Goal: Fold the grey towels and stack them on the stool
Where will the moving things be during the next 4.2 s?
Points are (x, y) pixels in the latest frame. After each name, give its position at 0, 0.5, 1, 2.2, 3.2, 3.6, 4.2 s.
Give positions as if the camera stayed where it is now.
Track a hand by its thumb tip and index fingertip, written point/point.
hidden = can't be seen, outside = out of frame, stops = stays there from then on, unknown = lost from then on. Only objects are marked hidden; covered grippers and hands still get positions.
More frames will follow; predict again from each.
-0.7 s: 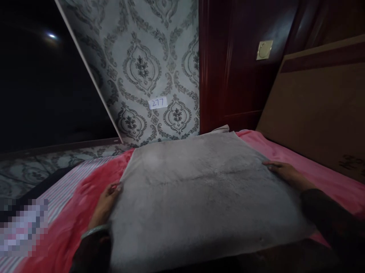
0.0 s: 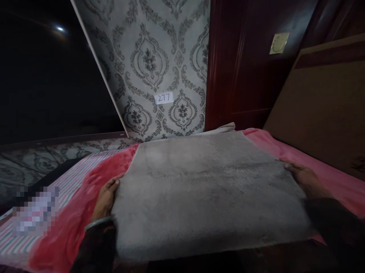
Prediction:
grey towel with embroidered logo: (202, 186) (197, 183) (192, 185) (187, 183) (196, 184) (203, 183) (204, 185)
left hand: (123, 181)/(123, 178) (121, 180)/(121, 177) (152, 182)/(152, 174) (143, 179)/(143, 180) (141, 178)/(142, 179) (140, 181)/(140, 181) (130, 184)/(132, 183)

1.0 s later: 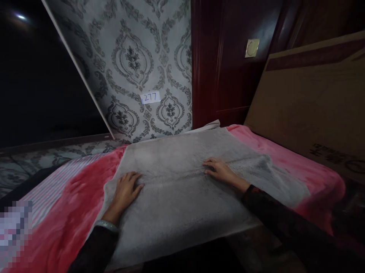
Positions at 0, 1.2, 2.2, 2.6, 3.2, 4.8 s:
grey towel with embroidered logo: (182, 182) (178, 181) (186, 180) (193, 179) (194, 181) (193, 192)
left hand: (142, 184)/(142, 176) (133, 182)/(133, 183) (130, 180)/(131, 182) (129, 185)/(129, 184) (118, 188)/(120, 187) (81, 201)/(80, 205)
right hand: (205, 171)/(201, 167) (209, 167)/(208, 168) (257, 159)/(253, 159) (258, 160)/(255, 160) (256, 162)/(254, 163) (290, 155)/(284, 152)

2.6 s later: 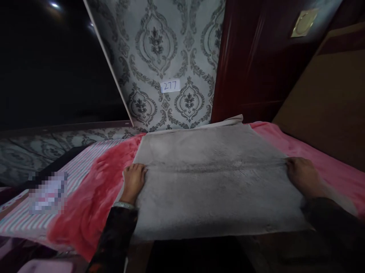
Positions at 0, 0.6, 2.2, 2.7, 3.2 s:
grey towel with embroidered logo: (208, 173) (209, 175) (211, 186) (207, 172) (203, 159)
left hand: (145, 169)/(146, 169) (136, 171)/(138, 171) (107, 178)/(106, 181) unknown
right hand: (288, 162)/(282, 162) (284, 164)/(280, 165) (340, 161)/(329, 157) unknown

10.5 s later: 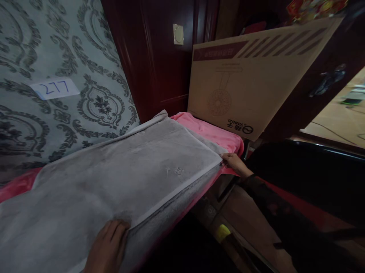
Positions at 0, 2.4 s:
grey towel with embroidered logo: (117, 186) (141, 187)
left hand: (127, 230)/(130, 230) outside

